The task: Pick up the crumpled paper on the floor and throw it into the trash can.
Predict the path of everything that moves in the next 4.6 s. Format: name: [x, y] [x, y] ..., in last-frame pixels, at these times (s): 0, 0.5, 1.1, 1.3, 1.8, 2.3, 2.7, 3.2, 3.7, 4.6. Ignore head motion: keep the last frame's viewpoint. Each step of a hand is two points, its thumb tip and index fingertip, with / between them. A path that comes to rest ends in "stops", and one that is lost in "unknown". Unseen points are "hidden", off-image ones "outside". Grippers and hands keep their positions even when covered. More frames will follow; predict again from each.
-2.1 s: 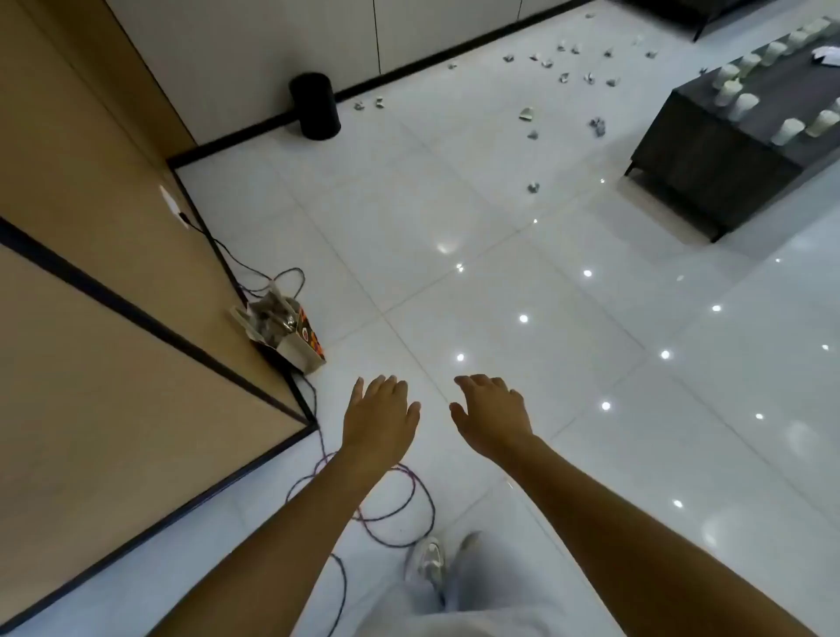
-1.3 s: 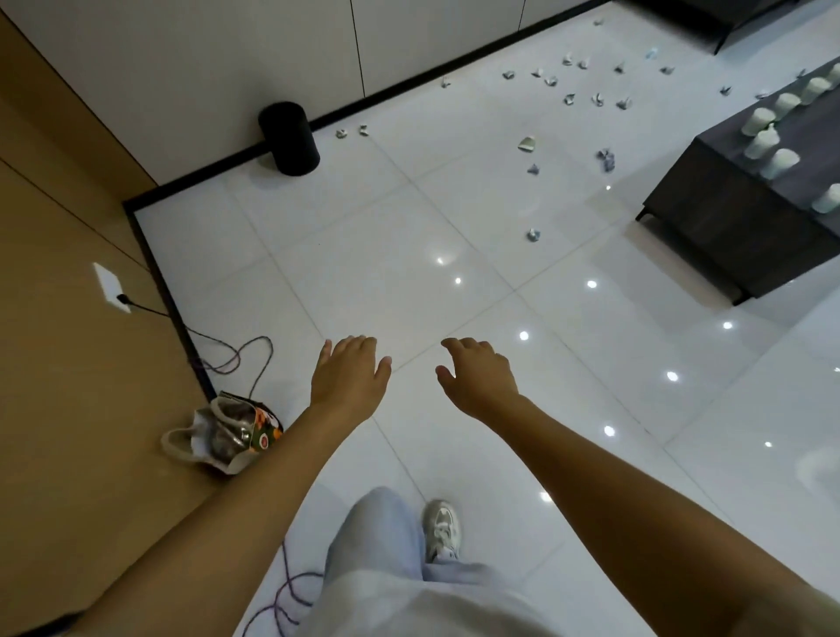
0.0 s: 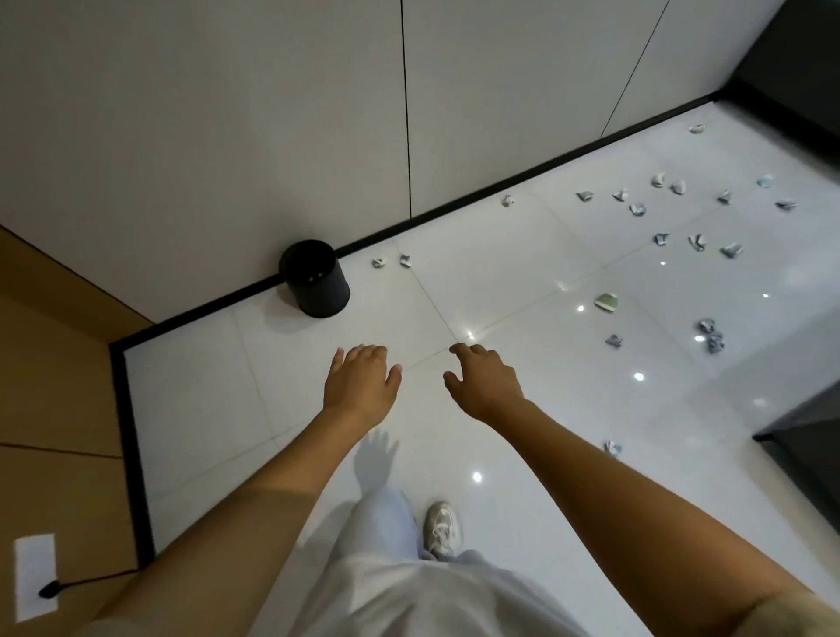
left hand: [395, 363]/[382, 347] [385, 204]/[377, 207] [384, 135]/[374, 141] [388, 127]/[379, 133] [388, 160]/[381, 163] [392, 233]/[386, 233] [390, 249]/[385, 245] [391, 253]/[387, 249] [394, 256]/[388, 244] [368, 266]/[371, 254]
right hand: [448, 370]/[455, 345] [422, 214]/[430, 204] [412, 137]/[416, 134] [411, 129]/[413, 125] [403, 163]/[405, 160] [408, 229]/[409, 224] [401, 255]/[398, 245] [406, 260]/[399, 252] [397, 253]/[394, 246] [388, 259]/[384, 250]

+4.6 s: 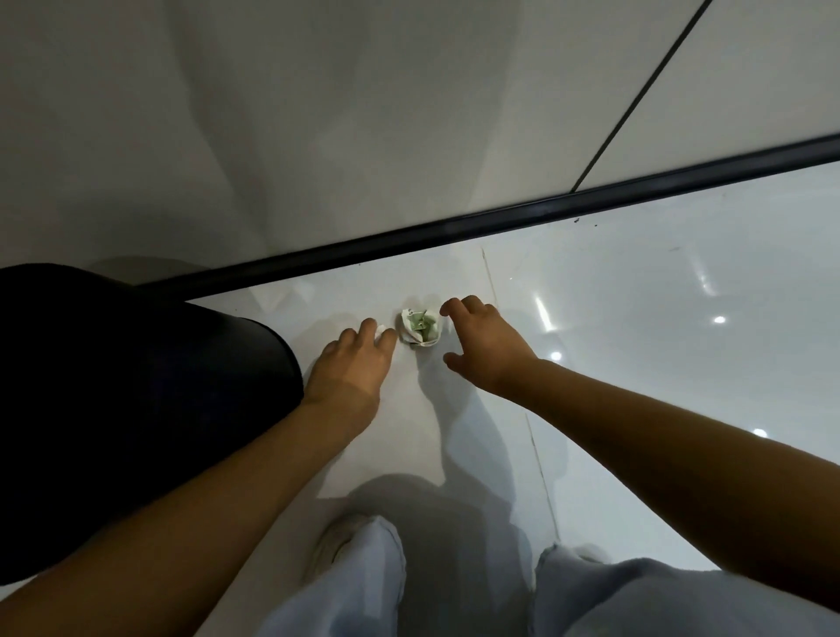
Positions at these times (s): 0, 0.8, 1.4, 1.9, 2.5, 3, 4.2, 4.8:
crumpled blue-white paper cup: hidden [358, 313] outside outside hidden hidden hidden hidden
crumpled green-white paper cup: [420, 326] [429, 342] hidden outside outside hidden hidden hidden
left hand: [365, 368]/[390, 318] [345, 350]/[369, 305] unknown
right hand: [445, 351]/[441, 307] [441, 352]/[414, 317] unknown

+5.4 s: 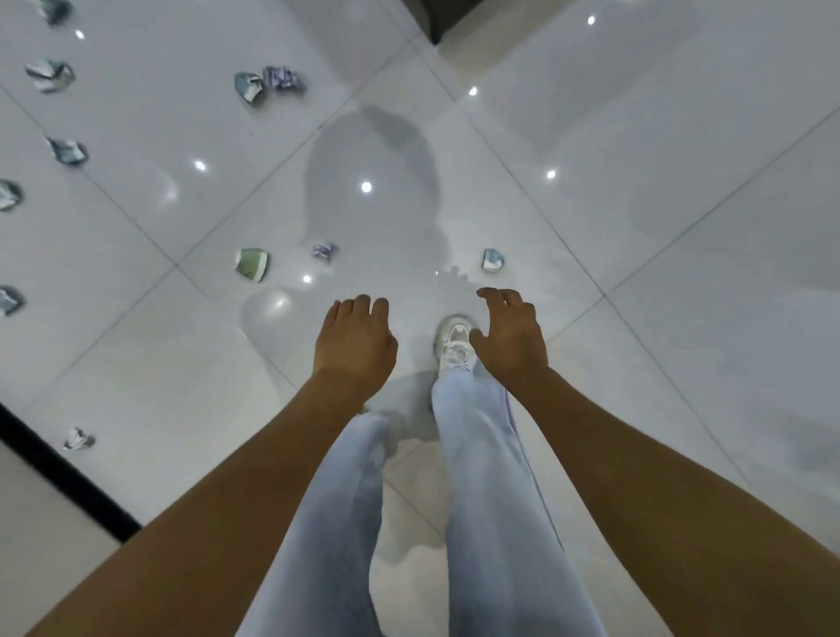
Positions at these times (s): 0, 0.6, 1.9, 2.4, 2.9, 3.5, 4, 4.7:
crumpled blue-white paper cup: [492, 260] [492, 260] [358, 226] [299, 252] [290, 268] [235, 407] outside outside
small crumpled purple paper: [323, 251] [323, 251] hidden [315, 254] [320, 258] [229, 388] outside outside
left hand: [383, 328]/[378, 302] [406, 273]/[403, 259] [339, 248]/[348, 228] [297, 262]/[293, 251] [287, 271]/[280, 262] [218, 437]/[207, 414] outside outside
right hand: [478, 330]/[483, 291] [481, 273]/[486, 249] [343, 239]/[332, 188] [323, 256]/[303, 241] [329, 255]/[321, 255] [244, 371]/[235, 373] outside outside

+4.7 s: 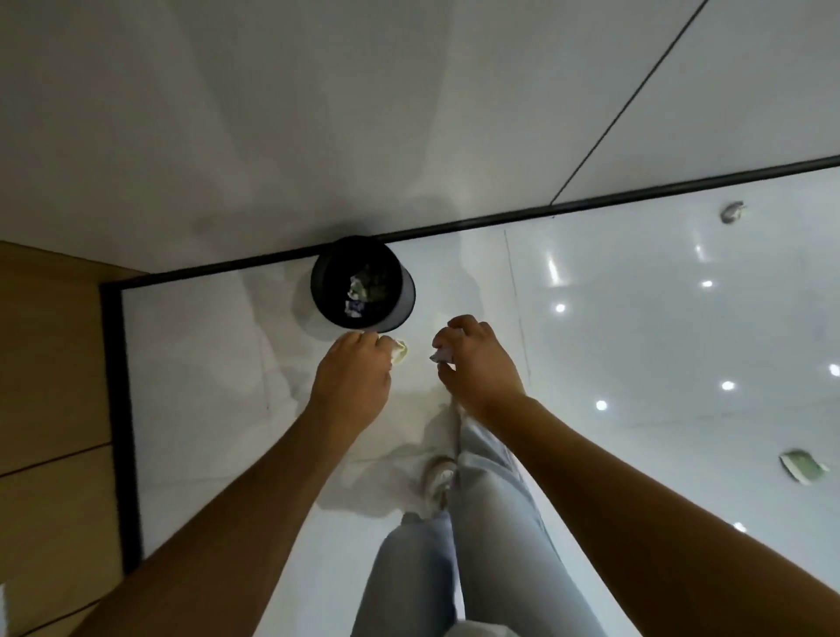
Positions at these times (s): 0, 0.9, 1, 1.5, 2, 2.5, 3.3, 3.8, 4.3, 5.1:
crumpled blue-white paper cup: [398, 351] [330, 256] [330, 256] hidden hidden hidden hidden hidden hidden hidden
small crumpled purple paper: [441, 355] [362, 271] [343, 263] [321, 227] hidden hidden hidden hidden hidden hidden
flattened green paper cup: [802, 466] [802, 466] [802, 466] [802, 466] [802, 466] [802, 466] [802, 466] [802, 466] [802, 466] [812, 362]
left hand: [390, 360]/[389, 330] [326, 277]/[327, 263] [309, 280]/[312, 263] [312, 282]/[323, 262] [420, 308]/[428, 296] [683, 459]/[680, 440] outside outside outside [830, 351]/outside
right hand: [444, 355]/[438, 341] [369, 281]/[369, 264] [350, 275]/[353, 253] [351, 286]/[358, 256] [457, 335]/[477, 305] [705, 514]/[735, 493] outside outside outside [807, 361]/outside

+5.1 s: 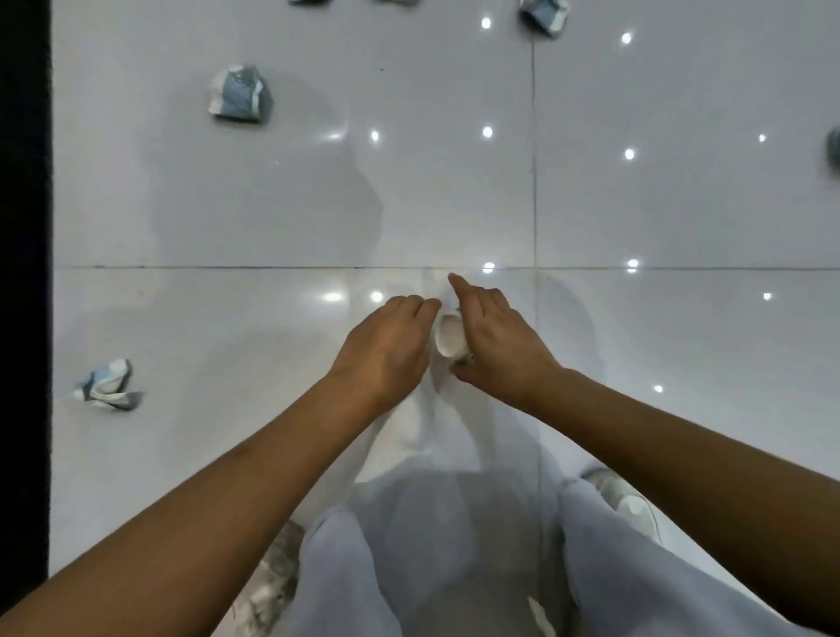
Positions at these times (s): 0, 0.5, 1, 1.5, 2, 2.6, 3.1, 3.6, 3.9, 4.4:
flattened green paper cup: [453, 336] [312, 338] [171, 398] [58, 483] [12, 436] hidden hidden hidden hidden hidden
crumpled white and light-blue paper cup: [106, 384] [106, 384] [106, 384] [107, 364] [107, 335] hidden hidden hidden hidden hidden
left hand: [429, 335]/[439, 291] [305, 347]/[309, 292] [165, 426]/[136, 380] [72, 514]/[16, 505] [24, 450]/outside unknown
right hand: [448, 362]/[453, 272] [318, 368]/[268, 265] [202, 373]/[140, 321] [135, 396]/[83, 389] [91, 360]/[34, 308] unknown

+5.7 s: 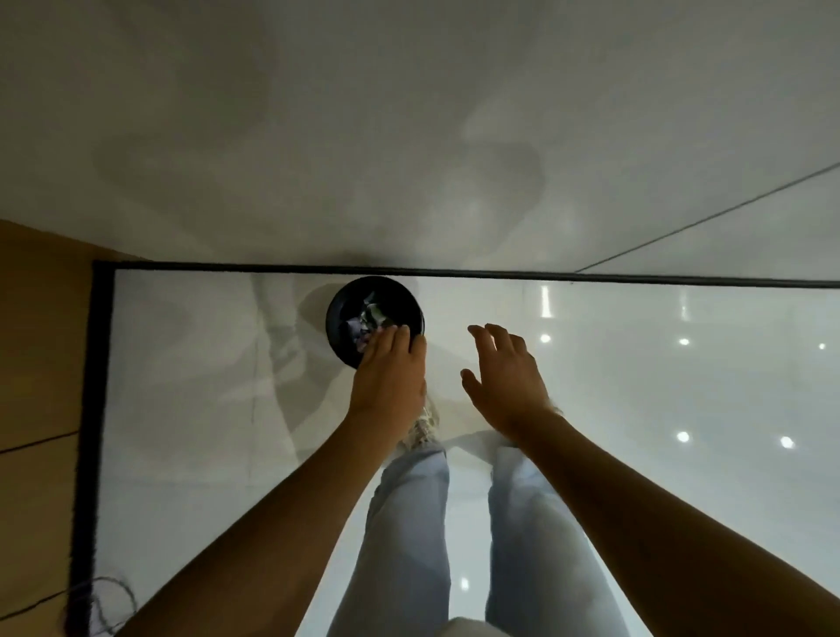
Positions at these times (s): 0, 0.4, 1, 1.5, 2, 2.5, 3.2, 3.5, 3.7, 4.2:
left hand: [428, 363]/[422, 320] [697, 424]/[696, 376] outside outside outside outside outside outside outside outside
right hand: [463, 365]/[474, 321] [713, 438]/[736, 400] outside outside outside outside outside outside outside outside

